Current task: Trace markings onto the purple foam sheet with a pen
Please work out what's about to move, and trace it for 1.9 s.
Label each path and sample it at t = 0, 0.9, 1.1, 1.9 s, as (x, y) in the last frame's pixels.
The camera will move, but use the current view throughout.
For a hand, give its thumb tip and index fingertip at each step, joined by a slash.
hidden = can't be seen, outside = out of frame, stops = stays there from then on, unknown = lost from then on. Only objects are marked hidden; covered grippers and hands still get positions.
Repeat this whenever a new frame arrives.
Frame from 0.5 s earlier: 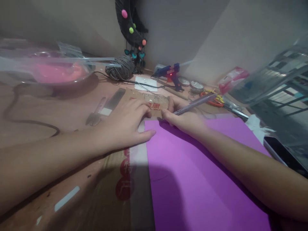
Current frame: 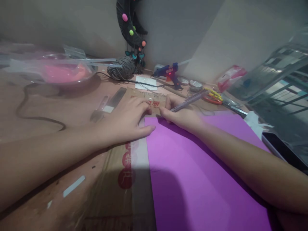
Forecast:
right hand: (158, 109)/(169, 112) (162, 108)/(171, 110) (160, 108)/(171, 111) (164, 110)/(174, 111)

